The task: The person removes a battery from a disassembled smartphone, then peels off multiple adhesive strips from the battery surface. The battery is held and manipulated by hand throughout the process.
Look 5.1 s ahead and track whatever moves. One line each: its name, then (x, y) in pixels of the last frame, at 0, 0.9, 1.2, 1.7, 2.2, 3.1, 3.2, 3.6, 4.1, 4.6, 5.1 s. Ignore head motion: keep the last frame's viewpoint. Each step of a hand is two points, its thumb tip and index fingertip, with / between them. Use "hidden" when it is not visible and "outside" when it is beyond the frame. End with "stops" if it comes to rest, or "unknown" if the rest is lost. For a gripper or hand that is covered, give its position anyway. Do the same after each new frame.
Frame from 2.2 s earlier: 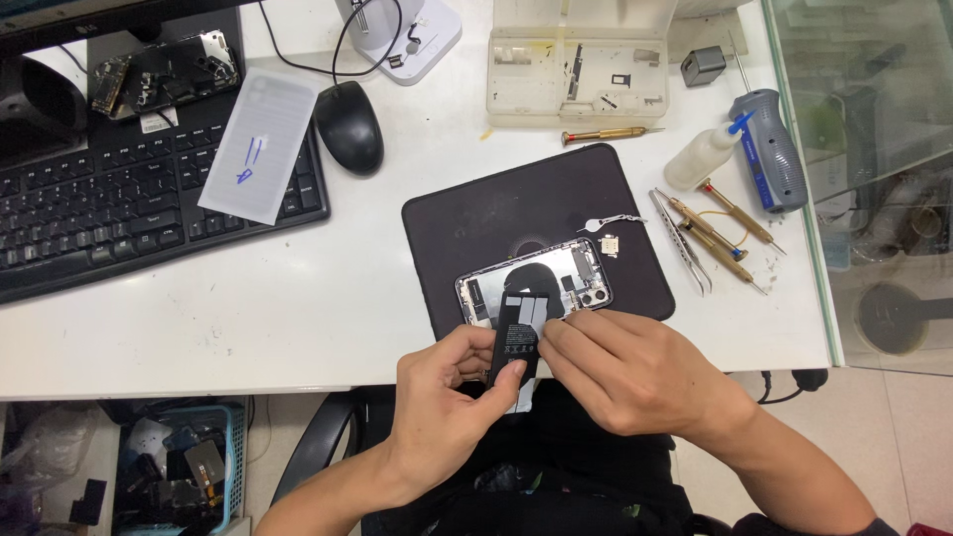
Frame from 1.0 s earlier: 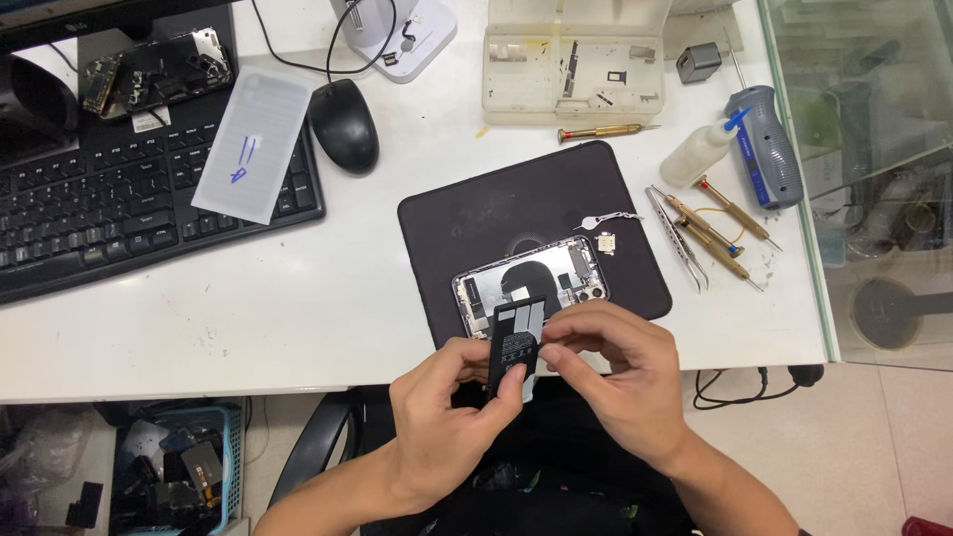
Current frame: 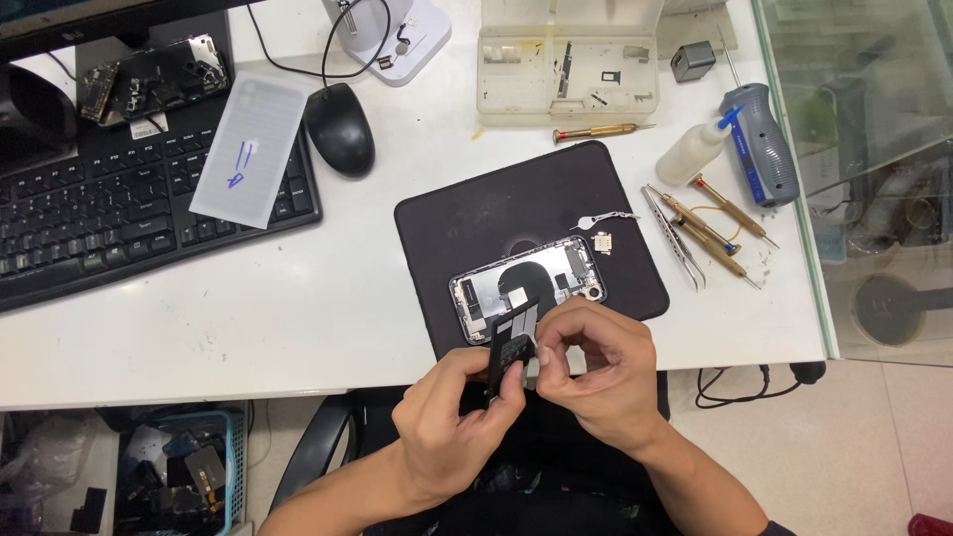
black phone battery: (512, 348) (509, 340) (500, 334) (507, 337) (513, 338) (486, 322) (491, 328) (510, 346) (504, 340) (499, 335) (491, 331)
white adhesive strip: (518, 323) (515, 307) (506, 298) (512, 301) (519, 306) (492, 287) (499, 290) (521, 316) (513, 309) (508, 303) (500, 300)
left hand: (520, 365)/(495, 359) (518, 358)/(501, 348) (508, 350)/(492, 342) (515, 356)/(503, 349) (519, 355)/(508, 343) (492, 333)/(480, 331) (497, 338)/(488, 335) (515, 364)/(506, 357) (509, 354)/(499, 350) (502, 348)/(491, 343) (498, 342)/(484, 342)
right hand: (538, 353)/(542, 348) (564, 333)/(570, 330) (559, 338)/(569, 342) (584, 331)/(573, 324) (535, 325)/(536, 331) (577, 364)/(585, 373) (584, 362)/(592, 366) (541, 356)/(542, 296) (550, 353)/(541, 327) (556, 365)/(559, 358) (596, 391)/(568, 352)

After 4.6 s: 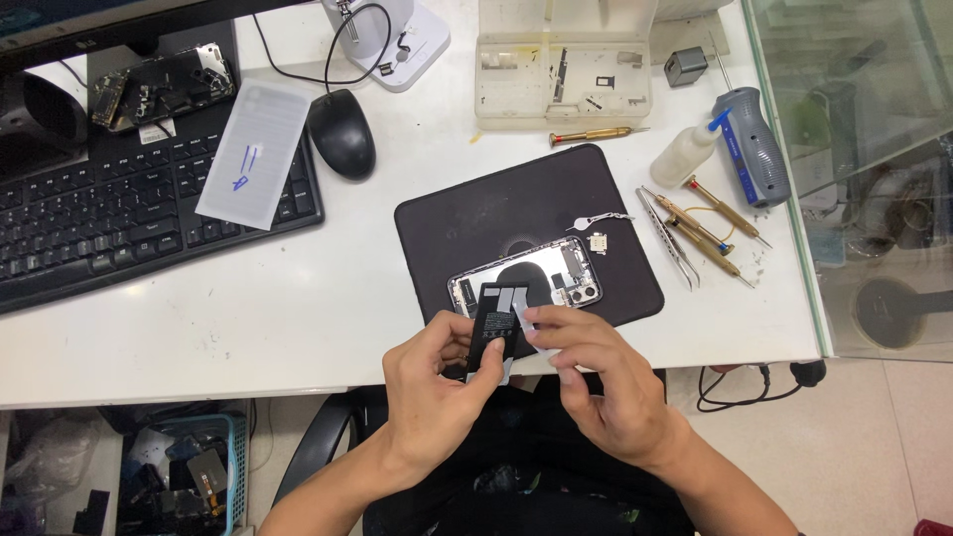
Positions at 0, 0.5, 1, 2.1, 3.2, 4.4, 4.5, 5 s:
black phone battery: (496, 331) (488, 327) (501, 352) (503, 375) (491, 373) (522, 308) (524, 306) (522, 284)
white adhesive strip: (527, 320) (532, 330) (523, 306) (543, 363) (510, 331) (554, 270) (554, 270) (552, 260)
white adhesive strip: (505, 299) (497, 297) (509, 325) (509, 347) (497, 348) (534, 281) (534, 278) (536, 265)
left hand: (499, 343)/(488, 339) (495, 338)/(481, 339) (505, 370)/(492, 365) (517, 363)/(485, 383) (506, 366)/(482, 380) (538, 294)/(518, 306) (538, 291)/(516, 304) (540, 278)/(515, 284)
right hand: (551, 360)/(554, 351) (590, 384)/(562, 345) (520, 351)/(535, 284) (544, 364)/(557, 352) (517, 357)/(516, 330) (547, 291)/(560, 268) (550, 286)/(563, 267) (552, 269)/(571, 257)

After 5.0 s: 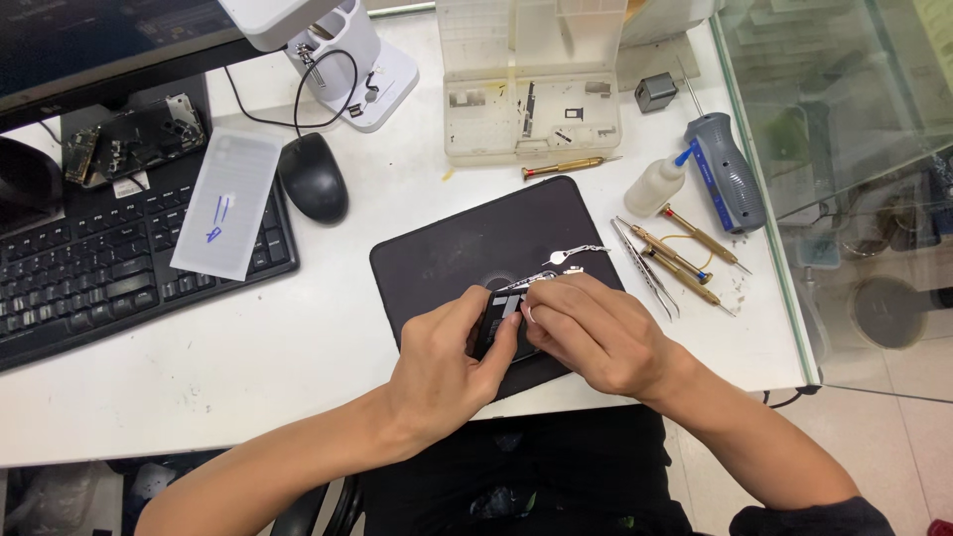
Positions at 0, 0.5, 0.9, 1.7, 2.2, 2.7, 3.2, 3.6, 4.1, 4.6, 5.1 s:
black phone battery: (497, 328) (499, 325) (495, 325) (476, 298) (475, 311) (448, 306) (451, 310) (451, 286) (459, 292) stops
white adhesive strip: (524, 305) (536, 317) (545, 314) (569, 235) (553, 255) hidden hidden hidden (488, 225) stops
white adhesive strip: (511, 307) (508, 306) (508, 307) (497, 269) hidden hidden hidden (452, 251) (466, 263) (473, 267) (477, 270)
left hand: (516, 320)/(490, 328) (512, 320)/(487, 325) (513, 323)/(488, 325) (498, 290)/(449, 300) (482, 321)/(476, 295) (460, 311)/(465, 311) (459, 307)/(461, 303) (463, 272)/(454, 277) (476, 281)/(442, 304) (479, 281)/(464, 276) (482, 286)/(469, 276)
right hand: (526, 312)/(542, 303) (528, 315)/(547, 313) (532, 318)/(554, 314) (559, 246)/(569, 236) (561, 256)/(556, 252) (545, 258)/(540, 255) (488, 236)/(515, 234) (511, 249)/(482, 222) (491, 256)/(483, 234) (484, 265)/(482, 238) (479, 263)/(490, 247)

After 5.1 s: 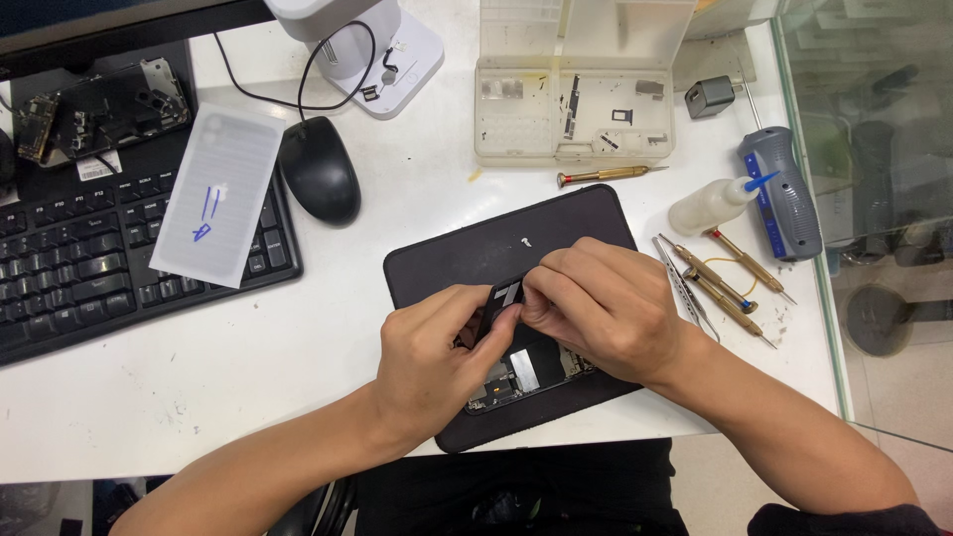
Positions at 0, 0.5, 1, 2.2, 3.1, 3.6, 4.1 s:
right hand: (517, 290)/(534, 275) (521, 291)/(541, 279) (534, 282)/(547, 279) (520, 300)/(535, 279) (516, 294)/(532, 277) (535, 285)/(548, 282) (544, 295)/(555, 288)

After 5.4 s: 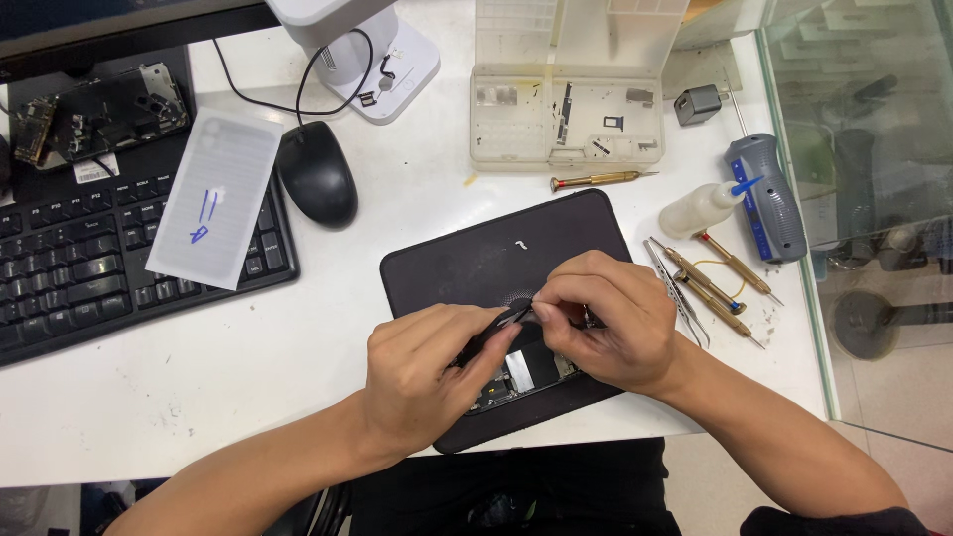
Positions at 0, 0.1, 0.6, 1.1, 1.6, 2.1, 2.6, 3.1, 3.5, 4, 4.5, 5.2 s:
black phone battery: (488, 332) (489, 332) (497, 330) (501, 325) (503, 325) (467, 297) (455, 276) (472, 304) (486, 313) (488, 320) stops
small black adhesive tab scrap: hidden hidden (543, 309) (547, 307) (551, 310) (578, 267) (548, 261) (520, 255) stops
white adhesive strip: hidden hidden hidden hidden hidden (472, 279) (451, 237) (476, 261) (494, 274) (499, 280) (507, 290) (504, 290)
left hand: (517, 331)/(507, 318) (518, 334)/(508, 318) (517, 336)/(509, 317) (507, 335)/(504, 311) (502, 335)/(502, 311) (476, 292)/(464, 283) (457, 264)/(468, 251) (477, 296)/(484, 278) (493, 313)/(496, 280) (494, 316)/(502, 289) (498, 326)/(509, 292) (499, 322)/(506, 292)
right hand: (534, 298)/(547, 290) (534, 302)/(549, 294) (547, 305)/(559, 302) (549, 305)/(560, 306) (555, 304)/(565, 304) (585, 263)/(592, 258) (532, 258)/(525, 245) (550, 256)/(543, 235) (507, 305)/(498, 281) (526, 312)/(505, 288) (524, 309)/(516, 296) (527, 327)/(522, 302)

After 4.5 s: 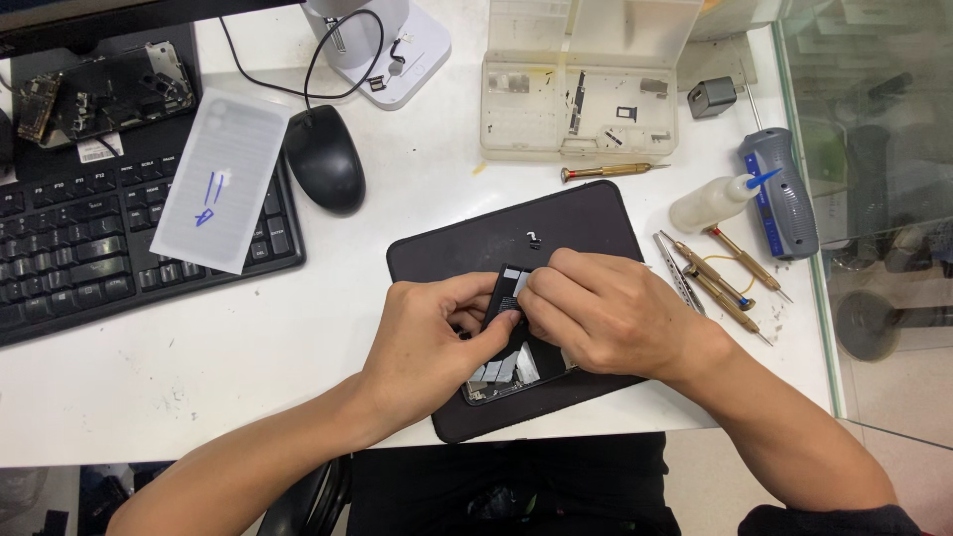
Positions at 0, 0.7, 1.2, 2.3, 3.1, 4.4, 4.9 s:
black phone battery: (503, 320) (503, 319) (507, 319) (503, 322) (486, 288) (503, 301) (499, 302)
white adhesive strip: (521, 283) (518, 282) (519, 279) (521, 289) (509, 277) (516, 259) (516, 265)
left hand: (511, 318)/(522, 285) (513, 314)/(520, 285) (513, 317)/(520, 286) (514, 314)/(522, 288) (486, 276)/(472, 208) (507, 296)/(482, 232) (501, 290)/(475, 224)
right hand: (538, 302)/(532, 288) (541, 320)/(539, 295) (545, 309)/(525, 285) (541, 314)/(550, 307) (564, 332)/(581, 329) (519, 280)/(520, 260) (550, 267)/(547, 259)

